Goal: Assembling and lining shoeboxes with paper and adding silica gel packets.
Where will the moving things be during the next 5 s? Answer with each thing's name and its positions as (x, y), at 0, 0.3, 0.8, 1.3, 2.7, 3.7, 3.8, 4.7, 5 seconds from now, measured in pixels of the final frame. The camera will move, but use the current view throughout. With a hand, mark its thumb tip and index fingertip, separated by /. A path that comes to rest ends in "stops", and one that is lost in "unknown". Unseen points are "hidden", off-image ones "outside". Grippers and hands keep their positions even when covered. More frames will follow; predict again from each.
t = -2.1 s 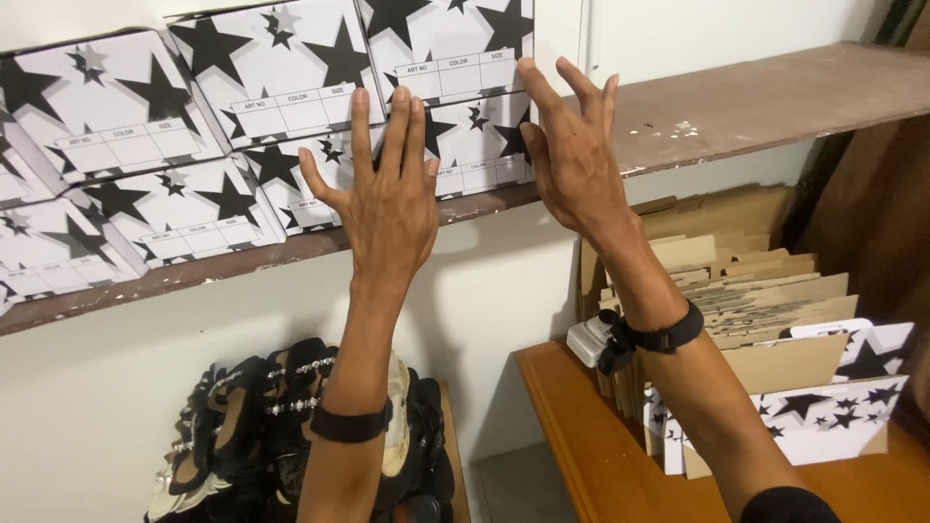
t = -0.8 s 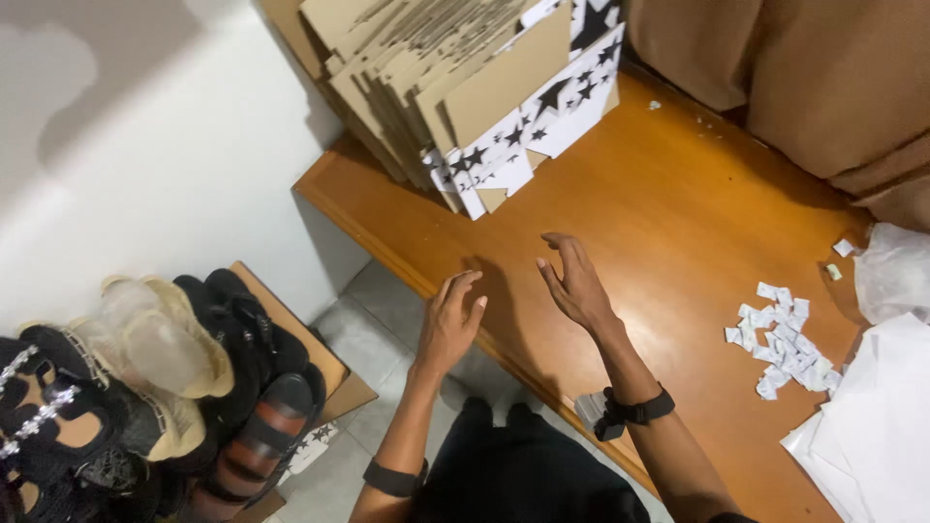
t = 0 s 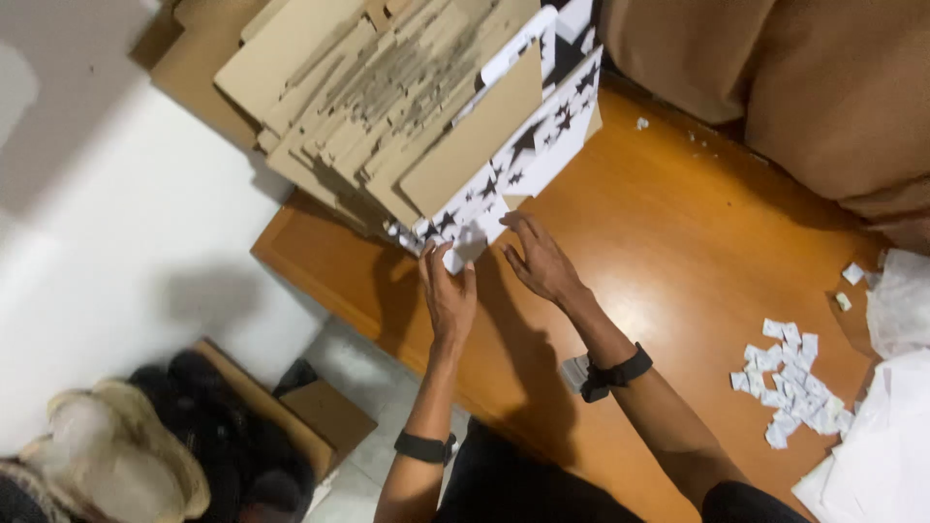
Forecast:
white shoebox with black stars: (501, 160) (504, 150) (520, 154) (583, 233) (744, 467) (651, 412) (649, 413) (657, 413) (670, 419)
left hand: (469, 265)/(448, 244) (457, 236)/(437, 217) (453, 236)/(440, 224) (539, 354)/(515, 280) (738, 488)/(755, 440) (659, 457)/(678, 383) (657, 459)/(680, 387) (677, 484)/(702, 424) (692, 474)/(709, 424)
right hand: (503, 246)/(505, 219) (480, 203)/(472, 171) (484, 176)/(484, 175) (681, 226)/(688, 210) outside (714, 457)/(757, 442) (695, 449)/(742, 437) (687, 473)/(730, 434) outside/(708, 502)

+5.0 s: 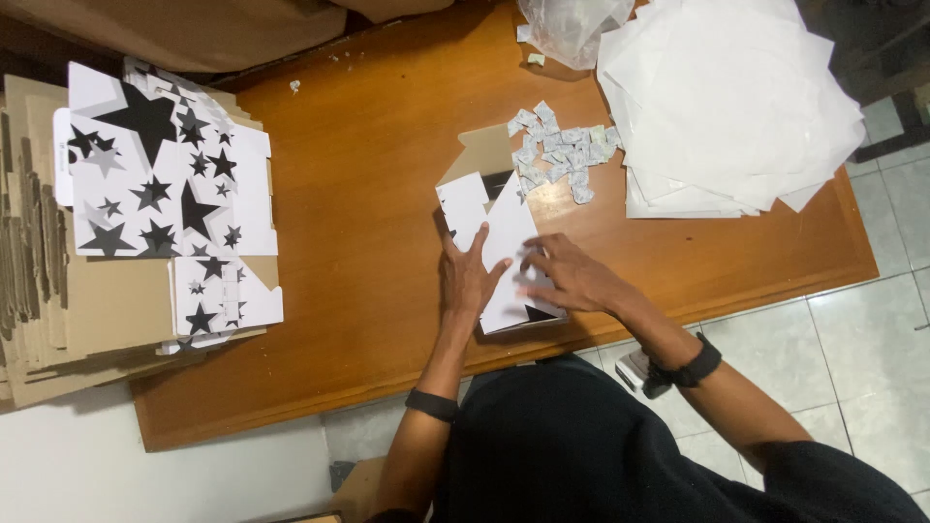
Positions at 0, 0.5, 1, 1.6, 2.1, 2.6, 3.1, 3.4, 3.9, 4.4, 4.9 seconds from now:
white shoebox with black stars: (498, 240) (510, 243) (513, 249) (495, 259) (473, 274) (476, 269) (477, 269) (478, 269) (482, 269) (495, 272) (464, 239)
left hand: (509, 264)/(484, 224) (515, 265)/(492, 225) (520, 268)/(501, 229) (500, 274)/(479, 235) (482, 277)/(458, 242) (474, 267)/(459, 237) (474, 266)/(458, 240) (479, 266)/(458, 239) (471, 233)/(427, 214) (498, 212)/(455, 191) (418, 214)/(372, 210)
right hand: (521, 292)/(527, 271) (528, 297)/(540, 287) (523, 297)/(536, 289) (531, 216)/(546, 182) (487, 202)/(454, 185) (510, 237)/(477, 227) (509, 236)/(483, 233) (503, 242)/(477, 235) (533, 240)/(530, 214) (545, 282)/(552, 323) (526, 249)/(535, 236)

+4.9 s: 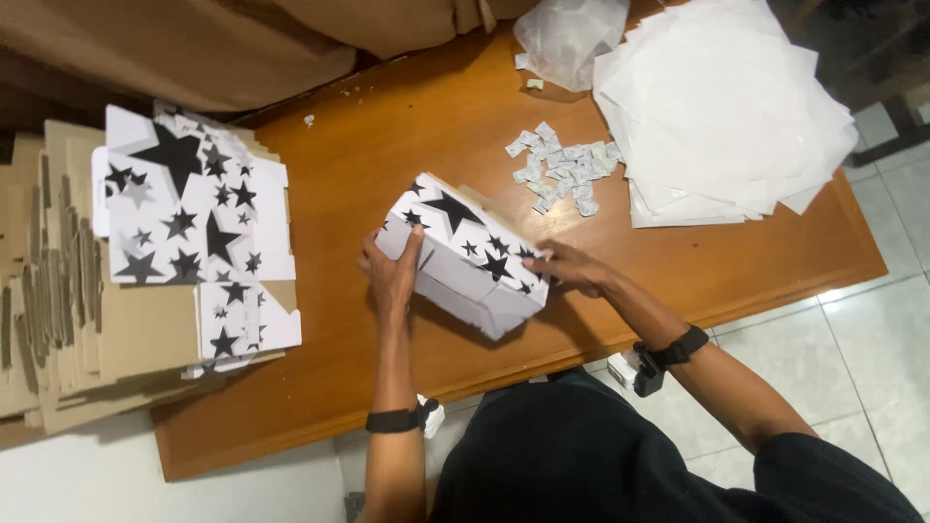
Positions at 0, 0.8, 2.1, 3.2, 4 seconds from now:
left hand: (420, 231)/(375, 230) (432, 313)/(387, 290) (390, 275)/(391, 256) (415, 300)/(398, 290) (449, 326)/(419, 304)
right hand: (526, 262)/(534, 250) (532, 263)/(534, 243) (528, 209)/(520, 200) (535, 252)/(540, 226) (531, 293)/(539, 244)

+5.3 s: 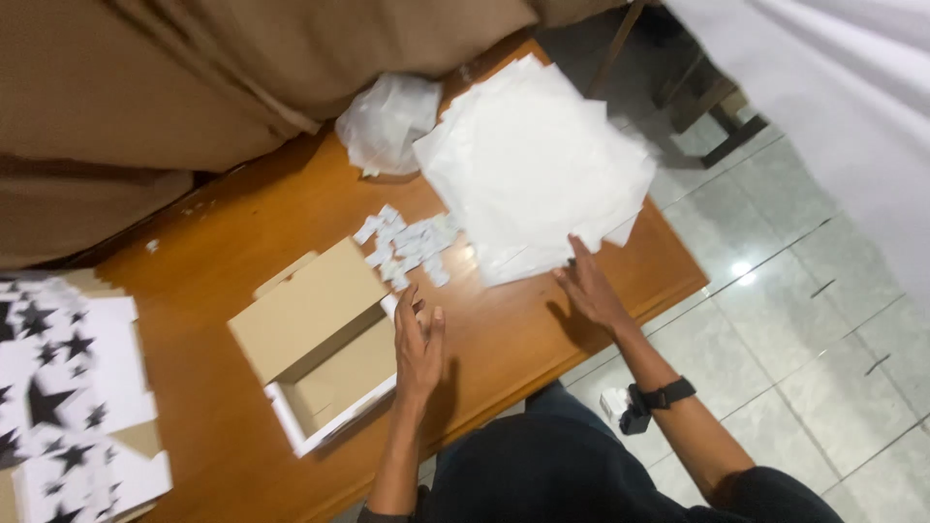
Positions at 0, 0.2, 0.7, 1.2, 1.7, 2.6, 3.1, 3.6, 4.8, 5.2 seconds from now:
white lining paper sheet: (532, 167) (532, 167) (532, 167) (533, 158) (531, 174) (545, 243) (435, 294) (349, 365) (339, 364) (330, 363)
left hand: (437, 311)/(411, 285) (476, 268)/(453, 252) (492, 190)/(472, 190) (498, 191)/(476, 184) (496, 217)/(490, 210) (459, 236)/(464, 214) (339, 308)/(339, 304) (264, 409)/(264, 406) (275, 416)/(266, 418) (319, 407)/(317, 378)
right hand: (556, 271)/(574, 236) (581, 239)/(593, 212) (585, 173)/(594, 152) (576, 168)/(588, 143) (580, 171)/(590, 141) (579, 210)/(569, 210) (515, 257)/(514, 225) (399, 286)/(409, 256) (398, 302)/(409, 271) (375, 366)/(345, 343)

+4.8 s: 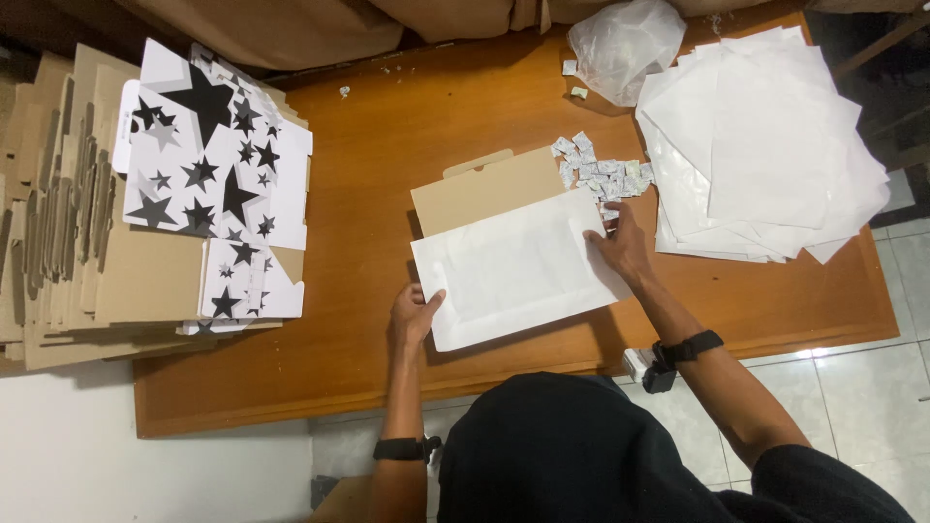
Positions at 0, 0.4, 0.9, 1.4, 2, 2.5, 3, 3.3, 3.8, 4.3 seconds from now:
left hand: (442, 294)/(429, 292) (486, 302)/(495, 274) (487, 313)/(486, 266) (487, 320)/(483, 264) (478, 311)/(481, 261) (495, 308)/(474, 268) (479, 316)/(477, 267) (478, 317)/(477, 265) (500, 284)/(495, 269) (574, 258)/(561, 230)
right hand: (587, 234)/(608, 209) (549, 286)/(527, 253) (538, 289)/(520, 252) (538, 280)/(517, 245) (548, 304)/(523, 247) (530, 282)/(544, 246) (547, 277)/(544, 241) (550, 295)/(545, 242) (532, 271)/(533, 241) (637, 254)/(649, 226)

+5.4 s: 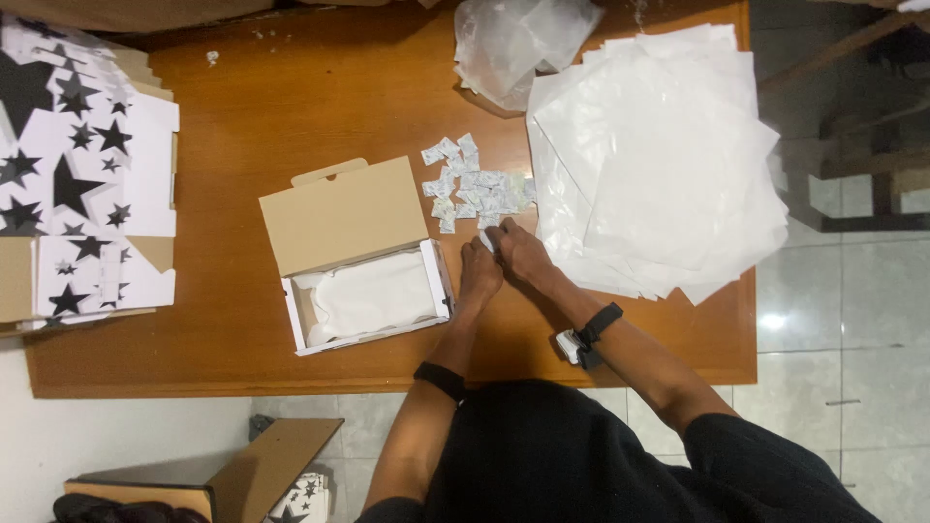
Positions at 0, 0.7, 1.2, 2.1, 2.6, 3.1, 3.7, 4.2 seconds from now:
white shoebox with black stars: (356, 256) (356, 256) (356, 256) (356, 256) (355, 237) (357, 237) (364, 240) (368, 241)
small silica gel packet: (485, 241) (480, 263) (411, 302) (351, 279) stops
small silica gel packet: (488, 232) (498, 246) (478, 270) (450, 261) stops
left hand: (493, 261)/(482, 243) (483, 266)/(475, 245) (411, 319)/(408, 300) (277, 325)/(269, 306) (302, 364)/(307, 347) (294, 353)/(311, 342) (242, 275)/(237, 266) (245, 260)/(257, 246)
right hand: (499, 247)/(490, 232) (503, 256)/(503, 240) (476, 275)/(478, 270) (350, 321)/(333, 292) (364, 335)/(356, 326) (377, 342)/(363, 328) (383, 247)/(396, 228) (380, 221)/(395, 200)

